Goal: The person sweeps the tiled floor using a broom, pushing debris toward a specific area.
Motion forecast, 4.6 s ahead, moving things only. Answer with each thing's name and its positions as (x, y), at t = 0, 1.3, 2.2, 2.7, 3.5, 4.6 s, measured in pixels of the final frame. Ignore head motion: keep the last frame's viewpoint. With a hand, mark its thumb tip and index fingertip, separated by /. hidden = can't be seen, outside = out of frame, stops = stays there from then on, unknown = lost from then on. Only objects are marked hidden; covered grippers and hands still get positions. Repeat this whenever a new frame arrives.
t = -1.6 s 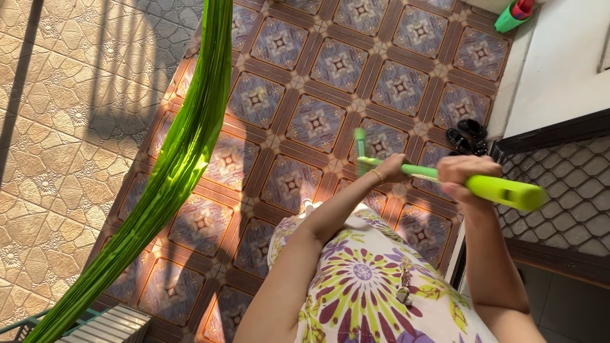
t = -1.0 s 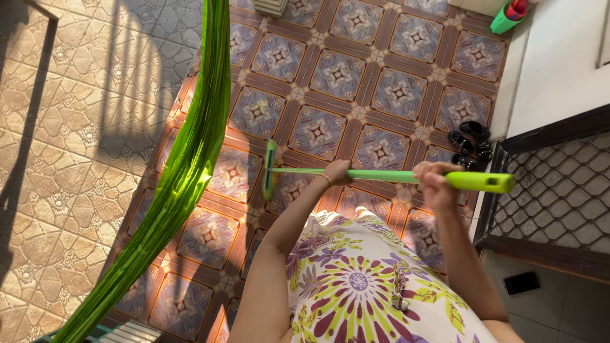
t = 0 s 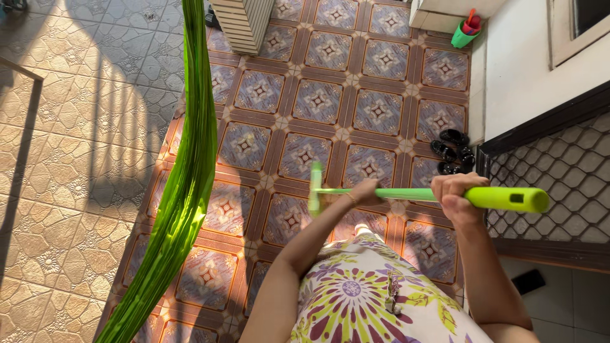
green long-handled broom: (389, 193) (410, 193) (406, 182) (407, 191) (397, 189) (347, 195)
left hand: (383, 202)/(380, 197) (407, 202)/(403, 197) (398, 194)/(396, 184) (406, 201)/(402, 197) (389, 199)/(384, 190) (337, 203)/(334, 196)
right hand: (441, 199)/(454, 206) (442, 199)/(457, 206) (468, 179)/(483, 192) (442, 192)/(456, 203) (477, 189)/(487, 201) (398, 196)/(403, 206)

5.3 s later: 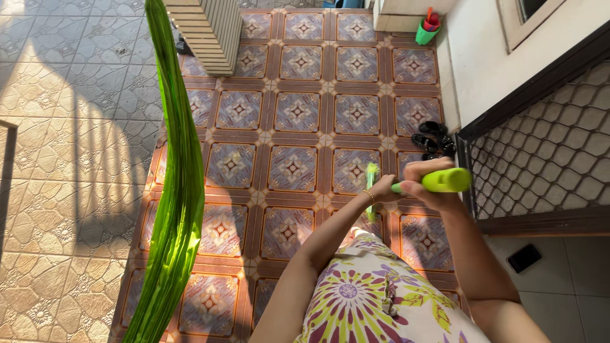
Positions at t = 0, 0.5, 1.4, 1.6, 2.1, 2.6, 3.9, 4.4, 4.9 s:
green long-handled broom: (398, 188) (357, 192) (396, 184) (393, 188) (341, 190) (400, 182) (365, 185) (395, 185) (358, 183)
left hand: (407, 198)/(403, 192) (351, 203)/(348, 196) (406, 195)/(401, 190) (397, 197)/(393, 193) (333, 199)/(330, 194) (396, 195)/(393, 187) (356, 196)/(353, 188) (403, 197)/(398, 192) (353, 195)/(348, 194)
right hand: (409, 184)/(428, 191) (412, 184)/(421, 192) (406, 181)/(425, 188) (413, 186)/(432, 191) (390, 179)/(397, 188) (457, 171)/(469, 184) (423, 172)/(434, 184) (406, 177)/(425, 184) (408, 169)/(417, 179)

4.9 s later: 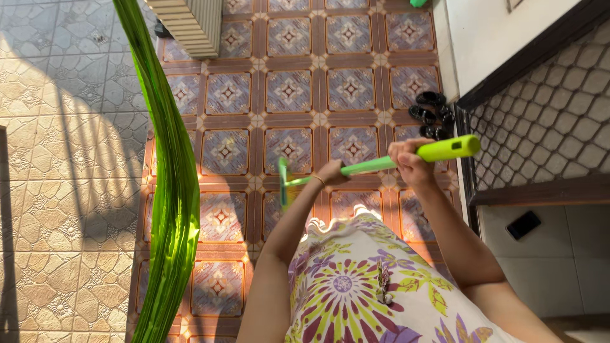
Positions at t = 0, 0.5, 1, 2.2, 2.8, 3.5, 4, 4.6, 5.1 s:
green long-handled broom: (355, 169) (408, 157) (413, 156) (427, 153) (374, 167) (434, 161) (386, 166) (419, 158) (414, 165)
left hand: (351, 178)/(347, 177) (399, 169)/(397, 166) (411, 170)/(409, 165) (427, 167)/(423, 159) (362, 177)/(359, 173) (432, 172)/(430, 166) (375, 175)/(373, 172) (411, 168)/(406, 162) (410, 174)/(407, 169)
right hand: (403, 155)/(413, 164) (470, 147)/(486, 159) (437, 158)/(459, 163) (426, 158)/(446, 161) (437, 162)/(442, 172) (466, 158)/(480, 168) (453, 155)/(461, 164) (502, 143)/(512, 159) (460, 159)/(476, 169)

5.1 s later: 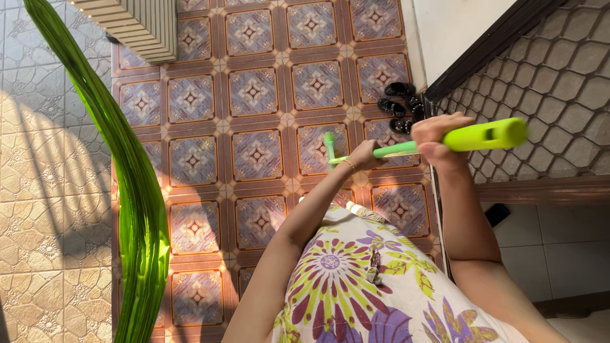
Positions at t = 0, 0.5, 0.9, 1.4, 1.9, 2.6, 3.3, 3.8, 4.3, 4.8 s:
green long-handled broom: (384, 152) (320, 170) (374, 145) (380, 148) (322, 166) (369, 153) (310, 172) (233, 171) (180, 138) (208, 99)
left hand: (385, 162)/(383, 156) (316, 180)/(313, 172) (370, 155)/(368, 151) (384, 157)/(380, 152) (318, 175)/(315, 172) (381, 159)/(374, 151) (325, 176)/(321, 173) (243, 178)/(241, 172) (206, 139)/(204, 139) (258, 115)/(261, 109)
right hand: (423, 142)/(440, 151) (369, 159)/(373, 167) (436, 127)/(449, 140) (409, 142)/(421, 150) (367, 157)/(375, 165) (405, 154)/(412, 154) (332, 173)/(344, 175) (259, 177)/(264, 178) (185, 133)/(193, 140) (123, 70)/(144, 78)

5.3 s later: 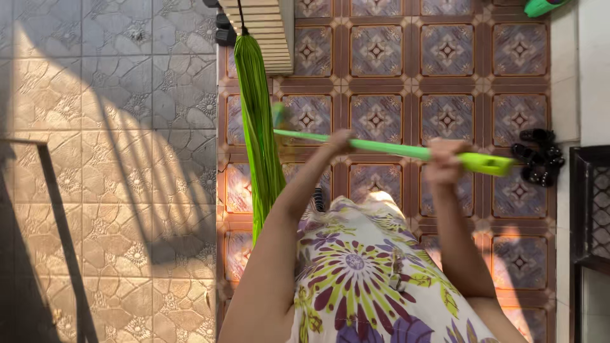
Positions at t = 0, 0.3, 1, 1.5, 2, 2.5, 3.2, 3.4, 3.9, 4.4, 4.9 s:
green long-handled broom: (365, 145) (318, 137) (405, 107) (327, 124) (447, 148) (477, 182) (437, 180) (476, 193) (534, 215) (473, 185) (511, 198)
left hand: (358, 149)/(359, 141) (310, 136)/(309, 132) (400, 117)/(400, 111) (320, 124)/(318, 120) (431, 152)/(429, 150) (467, 185)/(469, 177) (407, 174)/(402, 172) (441, 188)/(434, 183) (503, 217)/(504, 207) (436, 180)/(430, 174) (469, 191)/(458, 186)
right hand: (438, 153)/(438, 158) (377, 146)/(377, 155) (467, 93)/(473, 109) (382, 133)/(383, 140) (559, 163)/(563, 175) (525, 195)/(536, 204) (520, 211)/(520, 220) (587, 240)/(586, 250) outside (573, 223)/(570, 230) outside

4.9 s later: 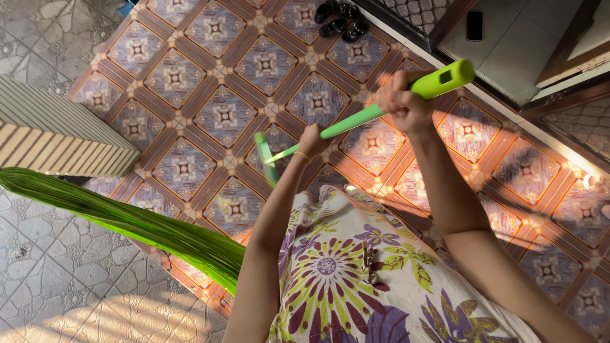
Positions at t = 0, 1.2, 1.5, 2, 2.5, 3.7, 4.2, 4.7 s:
green long-handled broom: (335, 130) (311, 142) (340, 112) (373, 105) (345, 128) (328, 159) (330, 163) (359, 109)
left hand: (336, 135)/(329, 140) (313, 148)/(307, 147) (339, 120)/(333, 120) (379, 107)/(376, 101) (340, 138)/(335, 139) (334, 153)/(326, 154) (334, 162)/(327, 162) (370, 90)/(361, 88)
right hand: (395, 94)/(407, 103) (364, 103)/(370, 111) (390, 86)/(403, 92) (390, 126)/(410, 117) (391, 85)/(399, 86) (345, 149)/(354, 139) (335, 131)/(346, 128) (364, 134)/(380, 122)

